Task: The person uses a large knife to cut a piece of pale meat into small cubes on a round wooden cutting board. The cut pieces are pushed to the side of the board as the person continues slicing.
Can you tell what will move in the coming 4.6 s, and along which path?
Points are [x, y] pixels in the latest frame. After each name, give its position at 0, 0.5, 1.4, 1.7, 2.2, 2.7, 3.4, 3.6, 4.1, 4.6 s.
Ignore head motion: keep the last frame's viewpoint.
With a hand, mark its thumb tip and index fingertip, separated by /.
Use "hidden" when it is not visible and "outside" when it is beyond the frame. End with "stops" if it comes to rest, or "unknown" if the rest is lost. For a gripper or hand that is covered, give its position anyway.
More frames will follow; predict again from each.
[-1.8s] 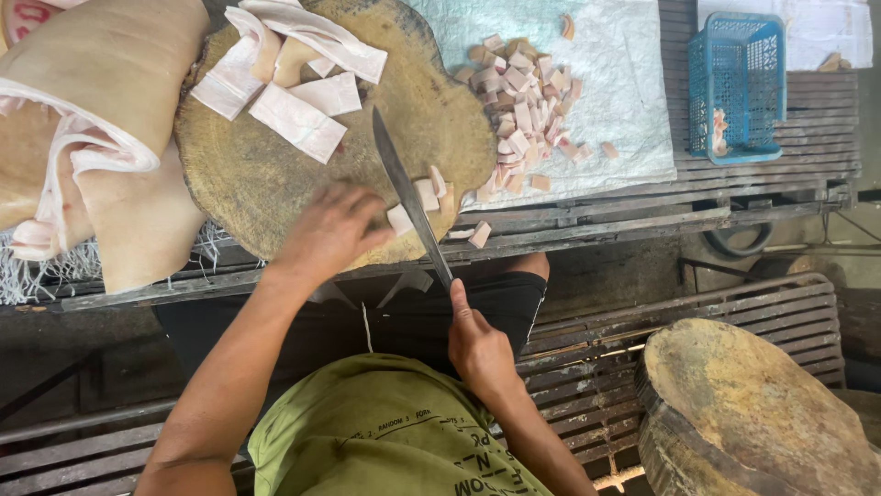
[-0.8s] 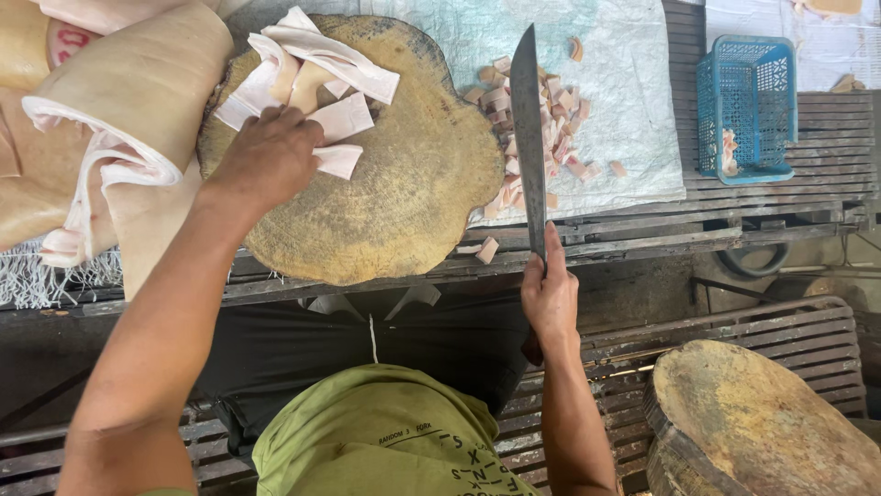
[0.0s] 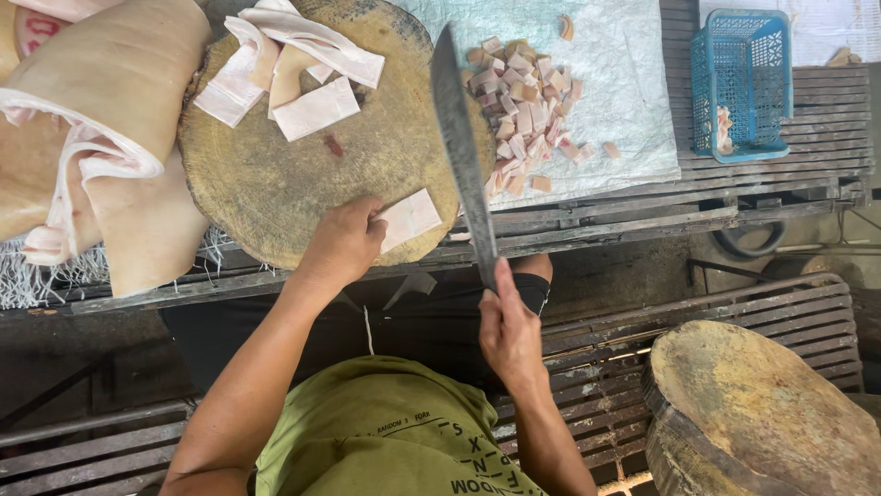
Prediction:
large knife: [467, 172] [450, 181] [404, 206] [471, 180] [431, 200] [494, 158] [487, 176] [464, 174] [425, 196] [416, 195]
wide pale pork strip: [406, 220] [399, 224] [390, 227] [387, 224] [383, 231] hidden hidden hidden hidden hidden
short pale pork strip: [317, 109] [317, 109] [317, 109] [317, 109] [317, 109] [325, 106] [390, 186] [403, 209] [395, 216] [390, 215]
left hand: [382, 221]/[379, 206] [376, 222]/[378, 210] [382, 217]/[375, 210] [377, 223]/[364, 210] [336, 211]/[330, 196] [322, 145]/[307, 108] [377, 218]/[384, 180] [382, 240]/[390, 195] [371, 246]/[371, 208] [376, 239]/[374, 202]
right hand: [492, 297]/[508, 261] [485, 310]/[496, 272] [458, 329]/[459, 287] [494, 329]/[513, 293] [476, 327]/[485, 283] [516, 254]/[533, 218] [495, 288]/[511, 250] [484, 295]/[502, 256] [470, 317]/[473, 275] [467, 315]/[468, 276]

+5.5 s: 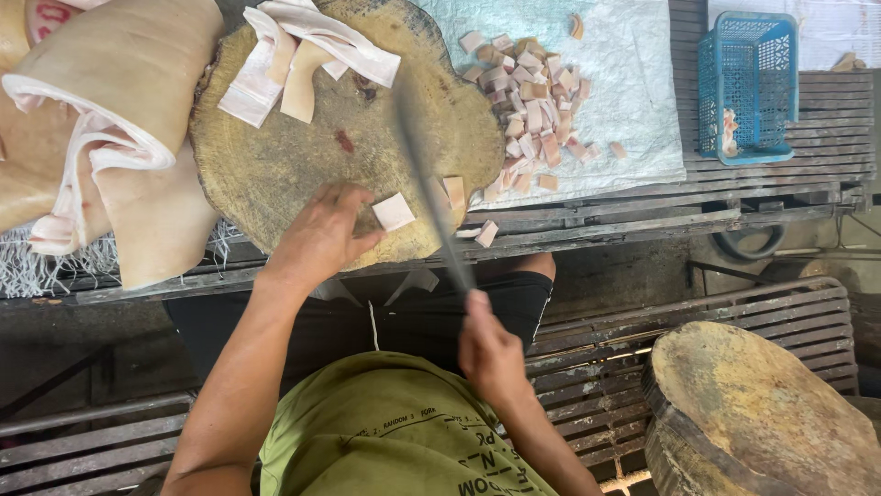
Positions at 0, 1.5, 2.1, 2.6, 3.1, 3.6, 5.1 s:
large knife: [434, 200] [510, 160] [475, 153] [479, 166] [473, 166] [470, 166] [531, 132]
pork strip with tan rind: [300, 81] [333, 78] [409, 200] [407, 206] [399, 209] [393, 211] hidden
broad pale pork strip: [252, 87] [252, 87] [252, 87] [252, 87] [252, 87] [252, 87] [270, 93]
left hand: [379, 237]/[364, 200] [341, 92]/[336, 80] [368, 224]/[370, 213] [363, 228]/[370, 218] [345, 228]/[369, 218] [346, 226]/[372, 218] [292, 140]/[251, 106]
right hand: [470, 327]/[486, 289] [506, 270]/[522, 237] [500, 296]/[520, 261] [505, 303]/[523, 264] [502, 309]/[520, 273] [500, 318]/[514, 285] [539, 240]/[559, 209]

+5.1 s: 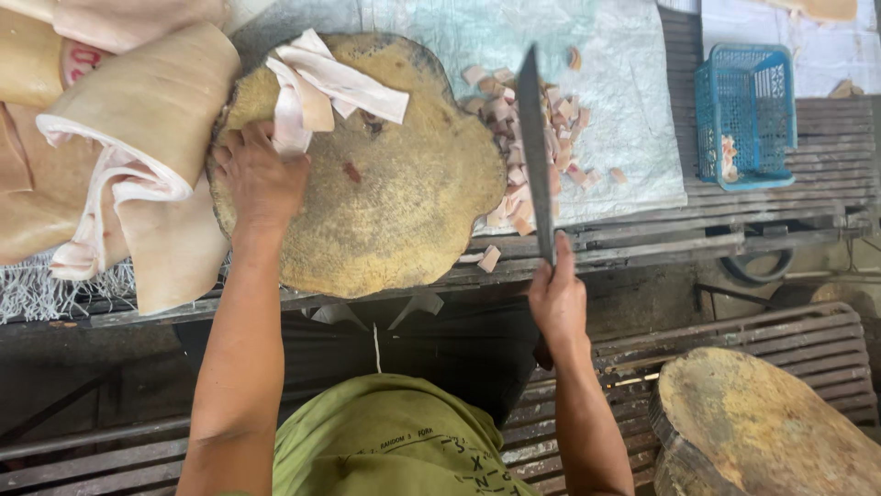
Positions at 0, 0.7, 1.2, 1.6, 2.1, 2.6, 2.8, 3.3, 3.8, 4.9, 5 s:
large knife: [537, 158] [525, 178] [519, 178] [447, 213] [435, 219] [428, 221] [495, 200] [450, 226] [529, 156] [520, 180] [571, 175]
broad pale pork strip: [289, 124] [420, 194] [410, 248] [410, 244] [408, 241] [405, 243] [406, 245] [400, 246] hidden hidden hidden
narrow pork strip with rind: [310, 98] [310, 98] [310, 98] [310, 98] [310, 98] [310, 98] [310, 98] [310, 98] [302, 97] [410, 237] [411, 238]
left hand: [306, 163]/[269, 131] [389, 199]/[395, 189] [370, 262]/[377, 245] [356, 261]/[380, 246] [361, 257]/[384, 242] [366, 254]/[388, 243] [378, 251]/[382, 247] [338, 215]/[338, 206] [336, 128]/[293, 111] [374, 264]/[379, 243] [368, 265]/[379, 245]
right hand: [544, 264]/[564, 233] [524, 292]/[539, 254] [524, 333]/[546, 301] [488, 331]/[496, 295] [483, 335]/[486, 297] [480, 337]/[482, 302] [515, 354]/[534, 331] [489, 347]/[499, 309] [549, 253]/[569, 225] [521, 327]/[548, 297] [505, 329]/[526, 297]

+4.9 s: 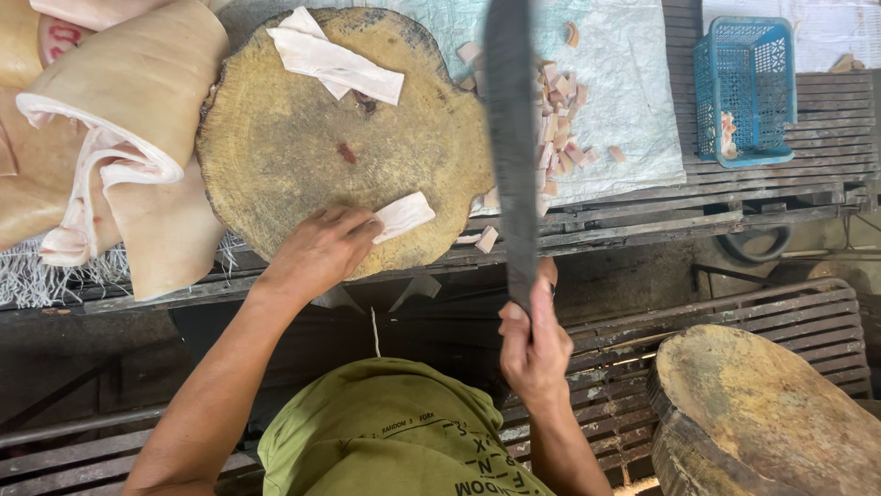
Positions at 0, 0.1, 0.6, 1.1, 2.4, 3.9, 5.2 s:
large knife: [515, 158] [567, 153] [507, 166] [487, 164] [505, 156] [456, 187] [450, 193]
long pale pork strip: [339, 65] [339, 65] [339, 65] [339, 65] [347, 69] [398, 204] [406, 217]
left hand: [367, 248]/[372, 227] [361, 250]/[372, 229] [350, 248]/[370, 228] [352, 245]/[373, 228] [319, 90]/[336, 46] [410, 218]/[403, 190] [391, 247]/[396, 204]
right hand: [517, 309]/[545, 279] [501, 311]/[522, 279] [497, 317]/[516, 290] [484, 321]/[505, 289] [528, 255]/[545, 228] [481, 298]/[492, 260] [496, 312]/[503, 272]

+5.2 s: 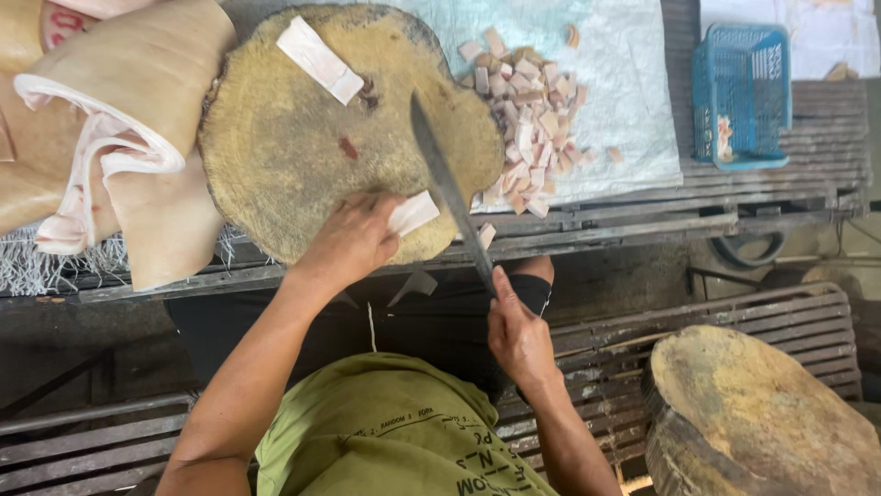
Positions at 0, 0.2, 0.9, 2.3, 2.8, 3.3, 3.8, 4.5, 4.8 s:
large knife: [450, 193] [508, 167] [418, 207] [390, 221] [398, 252] [562, 111] [499, 171] [463, 158] [421, 199]
long pale pork strip: [406, 216] [397, 225] [389, 233] [381, 227] [388, 225] hidden hidden hidden hidden
rectangular pale pork strip: [321, 61] [321, 61] [321, 61] [321, 61] [321, 61] [339, 72] [355, 131] [387, 222] [386, 222]
left hand: [391, 246]/[396, 204] [373, 264]/[373, 215] [365, 269]/[366, 241] [366, 255]/[367, 242] [277, 184]/[278, 169] [318, 80]/[331, 18] [355, 140]/[356, 126] [371, 263]/[366, 220] [365, 255]/[365, 221]
right hand: [494, 311]/[502, 271] [513, 313]/[533, 284] [475, 321]/[477, 283] [461, 339]/[456, 298] [472, 341]/[474, 304] [569, 213]/[588, 184] [500, 278]/[517, 244] [492, 301]/[508, 266] [473, 315]/[473, 275]

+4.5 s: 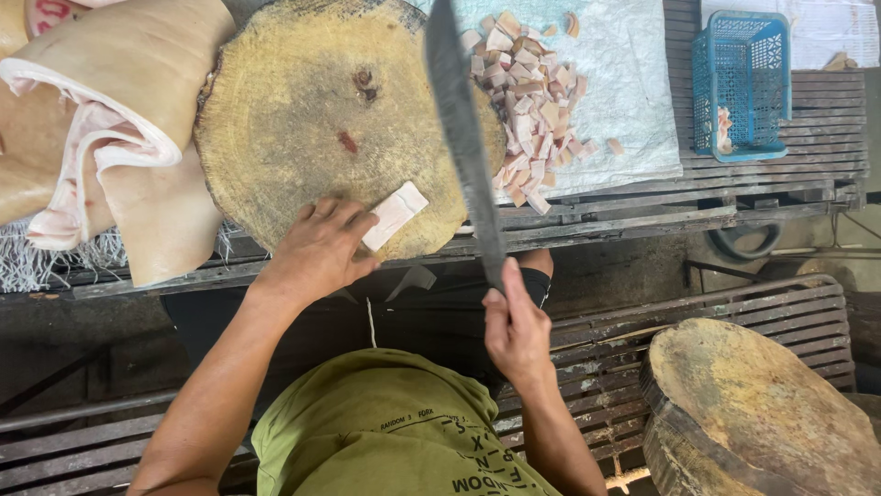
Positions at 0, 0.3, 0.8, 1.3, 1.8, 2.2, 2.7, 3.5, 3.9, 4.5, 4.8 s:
large knife: [468, 152] [425, 193] [417, 191] [408, 206] [396, 211] [441, 207] [534, 140] [504, 150] [530, 218] [311, 145] [330, 129]
large folded pork skin slab: [118, 99] [118, 99] [118, 99] [118, 99] [118, 99] [118, 99] [118, 99] [118, 99] [118, 99] [136, 109] [128, 96]
left hand: [374, 257]/[370, 215] [368, 250]/[369, 215] [373, 241]/[373, 214] [377, 235]/[375, 214] [377, 242]/[366, 208] [365, 235]/[351, 211] [396, 216]/[399, 181] [435, 199]/[450, 164] [426, 194]/[438, 163] [232, 147]/[156, 130] [218, 132]/[146, 108]
right hand: [496, 296]/[513, 261] [476, 310]/[477, 270] [468, 315]/[471, 275] [463, 316]/[465, 279] [456, 325]/[459, 282] [480, 332]/[491, 292] [543, 234]/[553, 203] [520, 231]/[520, 203] [533, 305]/[538, 275] [359, 236]/[357, 195] [369, 222]/[372, 181]

